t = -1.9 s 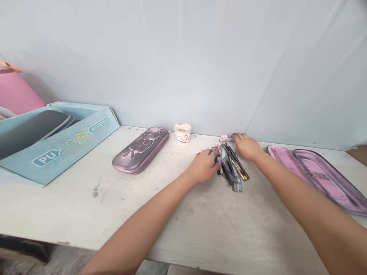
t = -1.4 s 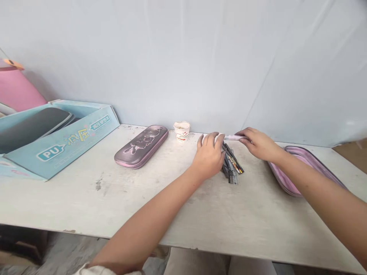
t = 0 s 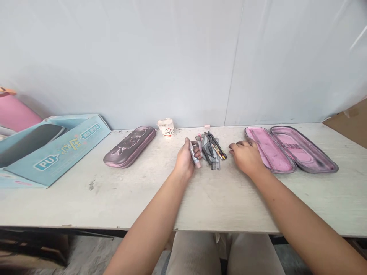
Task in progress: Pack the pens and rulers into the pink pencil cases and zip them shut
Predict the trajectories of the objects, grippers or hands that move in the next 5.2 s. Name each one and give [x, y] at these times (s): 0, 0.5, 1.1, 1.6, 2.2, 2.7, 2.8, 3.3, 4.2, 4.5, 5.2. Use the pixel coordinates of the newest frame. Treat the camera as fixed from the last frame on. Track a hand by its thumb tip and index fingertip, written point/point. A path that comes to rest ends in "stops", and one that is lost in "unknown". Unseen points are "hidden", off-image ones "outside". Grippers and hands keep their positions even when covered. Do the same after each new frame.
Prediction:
pastel pink highlighter: [194, 155] [196, 152] [199, 143] [207, 148] [219, 154] [211, 150] [208, 148] [218, 152] [220, 148] [195, 151] [197, 157]
pink highlighter cap: hidden hidden hidden [234, 155] [234, 155] [233, 148] [232, 145] [224, 144] [225, 147] [192, 143] [191, 148]
thick black pen: hidden hidden [212, 144] [222, 143] [222, 153] hidden hidden hidden hidden hidden hidden
left hand: [189, 136]/[197, 143] [188, 139]/[196, 141] [201, 144]/[203, 139] [207, 147]/[207, 140] [221, 157]/[220, 156] unknown
right hand: [233, 150]/[229, 149] [211, 160]/[213, 158] [224, 153]/[222, 150] [238, 145]/[232, 142] [233, 143]/[231, 152] [233, 153]/[231, 152] [232, 144]/[230, 141] [228, 146]/[226, 143] [228, 146]/[218, 144] [220, 151]/[211, 155] [218, 156]/[210, 169]

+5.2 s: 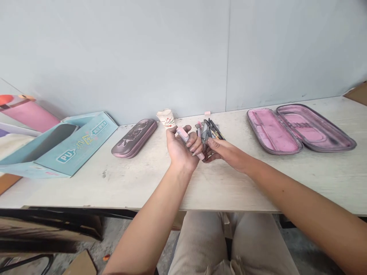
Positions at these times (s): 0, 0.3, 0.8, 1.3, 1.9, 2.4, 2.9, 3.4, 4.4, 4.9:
pastel pink highlighter: [190, 143] [227, 122] [329, 117] [322, 122] [322, 129] stops
pink highlighter cap: [182, 134] [224, 112] hidden hidden hidden hidden hidden hidden hidden hidden
thick black pen: hidden hidden hidden hidden [197, 135] [197, 136] [207, 131] [281, 113] [306, 126] [318, 133]
pink mechanical pencil: [199, 130] [199, 130] [199, 130] [199, 130] [199, 130] [199, 130] [199, 130] [199, 130] [199, 124] [199, 122]
left hand: [175, 123]/[190, 130] [217, 102]/[232, 111] [328, 119]/[322, 116] [291, 131]/[289, 130] [193, 134]/[195, 127] [192, 134]/[196, 133] [202, 130]/[201, 126] [272, 114]/[269, 106] [205, 123]/[196, 122] [197, 127]/[199, 130]
right hand: [208, 139]/[203, 153] [241, 141]/[239, 139] [333, 123]/[337, 123] [335, 131]/[335, 132] [235, 132]/[234, 132] [195, 143]/[200, 137] [208, 134]/[210, 132] [285, 120]/[281, 119] [307, 129]/[309, 125] [238, 127]/[238, 123]

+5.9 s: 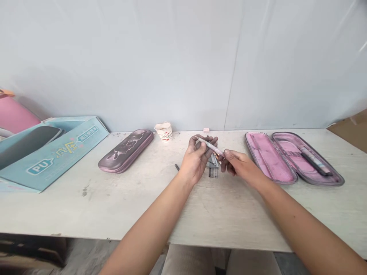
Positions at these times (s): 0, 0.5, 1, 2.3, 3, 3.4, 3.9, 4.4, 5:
pink mechanical pencil: [212, 147] [219, 151] [221, 152] [233, 155] [233, 155] [233, 155] [232, 154] [231, 153] [235, 145]
dark pencil lead tube: [177, 167] [177, 167] [177, 167] [185, 170] [218, 156] [217, 158] [212, 163] [198, 149] [210, 153]
left hand: [207, 142]/[202, 139] [211, 152]/[205, 152] [213, 152]/[204, 155] [181, 142]/[178, 140] [211, 158]/[215, 153] [212, 162]/[219, 157] [215, 167]/[220, 162] [204, 152]/[205, 150] [204, 156]/[208, 152]
right hand: [224, 153]/[221, 164] [234, 151]/[230, 156] [234, 152]/[233, 153] [195, 170]/[194, 166] [223, 153]/[223, 152] [223, 155]/[221, 154] [212, 163]/[216, 146] [233, 156]/[234, 149] [246, 146]/[239, 145]

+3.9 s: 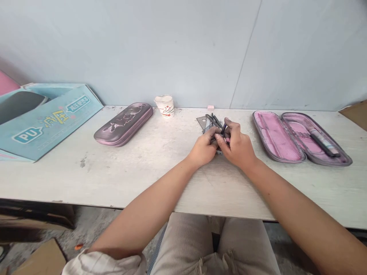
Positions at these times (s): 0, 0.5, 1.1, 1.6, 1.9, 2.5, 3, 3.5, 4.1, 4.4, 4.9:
pink mechanical pencil: [236, 133] [235, 132] [242, 121] [228, 132] [227, 129] [225, 129] [225, 132] [224, 131] [226, 134] [233, 113] [223, 127]
dark pencil lead tube: [221, 133] [206, 118] [217, 125] [212, 133] hidden hidden hidden hidden hidden hidden hidden
left hand: [219, 143]/[225, 138] [208, 127]/[209, 125] [207, 132]/[211, 128] [213, 138]/[217, 135] [211, 135]/[215, 132] [210, 135]/[214, 132] [211, 135]/[215, 132] [211, 135]/[215, 132] [214, 135]/[217, 130] [214, 126]/[213, 113] [222, 135]/[218, 142]
right hand: [217, 138]/[222, 121] [237, 134]/[239, 127] [257, 121]/[248, 121] [236, 127]/[237, 130] [237, 128]/[234, 125] [237, 129]/[234, 127] [238, 128]/[235, 130] [238, 127]/[236, 136] [237, 126]/[243, 143] [250, 118]/[243, 133] [250, 120]/[256, 117]

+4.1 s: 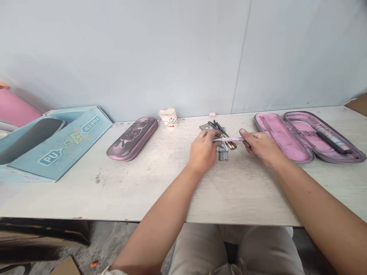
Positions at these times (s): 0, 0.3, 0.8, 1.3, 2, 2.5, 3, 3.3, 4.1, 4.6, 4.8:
pink mechanical pencil: [230, 139] [235, 119] [226, 133] [239, 135] [287, 104] [304, 124] [315, 138] stops
slim black pen: hidden hidden hidden hidden hidden hidden [223, 131] [223, 133] [216, 120] [265, 135] [318, 138]
black and silver pen: hidden hidden hidden hidden hidden hidden [213, 129] [207, 134] [207, 138] [208, 134] [208, 134]
left hand: [218, 142]/[221, 137] [217, 133]/[214, 121] [226, 140]/[223, 147] [231, 145]/[227, 152] [273, 128]/[272, 133] [316, 143]/[308, 135] [222, 143]/[218, 132] [215, 147]/[212, 139] [206, 138]/[207, 136] [281, 134]/[277, 138] [327, 144]/[317, 140]
right hand: [239, 130]/[248, 147] [251, 122]/[247, 137] [252, 124]/[258, 120] [249, 123]/[247, 122] [274, 112]/[264, 121] [316, 130]/[322, 132] [254, 135]/[255, 135] [227, 140]/[228, 140] [216, 124]/[218, 124] [282, 143]/[275, 138] [321, 140]/[320, 137]

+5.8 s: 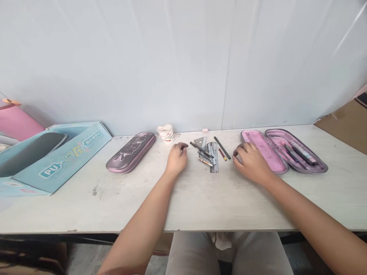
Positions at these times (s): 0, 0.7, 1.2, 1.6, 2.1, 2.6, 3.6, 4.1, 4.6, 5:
patterned wooden pencil: [205, 162] [207, 162] [210, 155] [225, 144] [234, 135] [231, 136] [218, 142] [221, 146] [219, 152] [215, 153]
small pink pencil sharpener: [205, 131] [205, 131] [205, 131] [205, 131] [209, 132] [217, 134] [204, 138] [212, 145] [210, 152] [208, 153]
left hand: [185, 149]/[189, 147] [201, 162]/[203, 159] [205, 155]/[204, 156] [197, 144]/[195, 145] [207, 130]/[206, 129] [218, 133]/[216, 134] [205, 137]/[203, 136] [217, 146]/[214, 145] [214, 155]/[215, 153] [212, 153]/[212, 152]
right hand: [236, 156]/[235, 156] [219, 153]/[219, 152] [217, 156]/[217, 155] [228, 145]/[228, 145] [237, 137]/[235, 139] [235, 139]/[232, 140] [225, 147]/[220, 144] [225, 148]/[220, 146] [218, 151]/[221, 162] [218, 153]/[219, 158]

